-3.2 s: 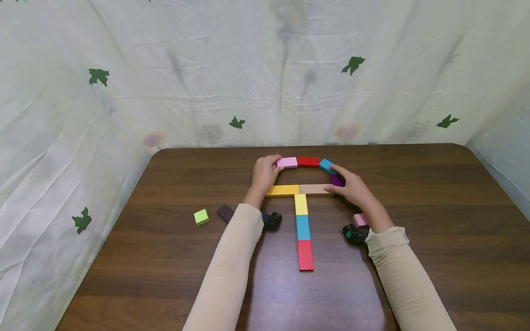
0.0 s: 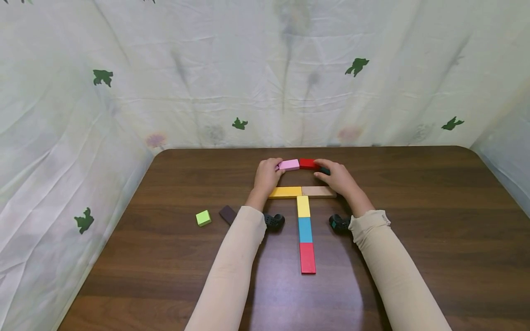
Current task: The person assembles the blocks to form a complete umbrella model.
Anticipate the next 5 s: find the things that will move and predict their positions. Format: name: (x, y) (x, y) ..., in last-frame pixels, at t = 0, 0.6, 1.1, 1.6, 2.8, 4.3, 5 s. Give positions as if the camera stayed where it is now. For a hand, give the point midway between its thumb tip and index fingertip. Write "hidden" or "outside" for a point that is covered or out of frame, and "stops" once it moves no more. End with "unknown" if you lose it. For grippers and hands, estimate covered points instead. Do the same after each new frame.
dark brown rectangular block: (228, 215) (228, 215) (228, 215) (228, 215) (228, 215) (232, 216) (241, 218)

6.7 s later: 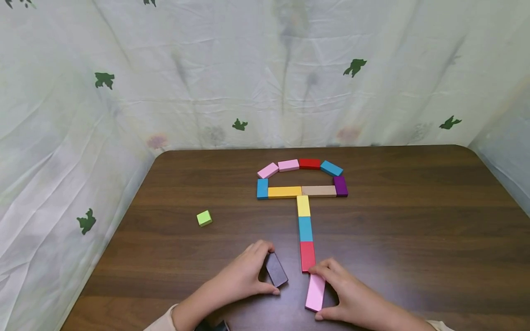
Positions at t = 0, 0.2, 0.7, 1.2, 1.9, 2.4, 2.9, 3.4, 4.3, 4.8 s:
pink rectangular block: (316, 291) (313, 297) (310, 298) (308, 298) (303, 292) stops
right hand: (302, 292) (299, 296) (296, 296) (299, 294) (299, 287) (299, 285) (299, 277) stops

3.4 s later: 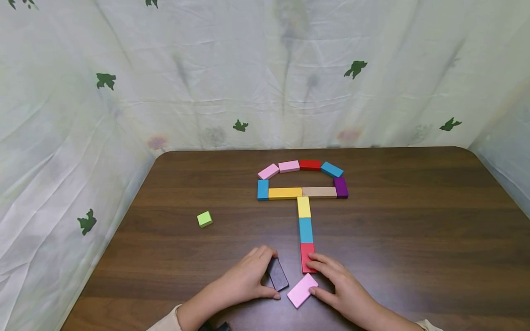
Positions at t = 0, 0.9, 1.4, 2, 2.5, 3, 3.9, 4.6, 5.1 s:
small lime green block: (205, 219) (205, 219) (205, 219) (205, 219) (205, 219) (205, 219) (207, 216) (220, 213) (235, 217)
left hand: (272, 277) (275, 279) (274, 269) (236, 221) (210, 210) (201, 212) (201, 217) (214, 215) (229, 219)

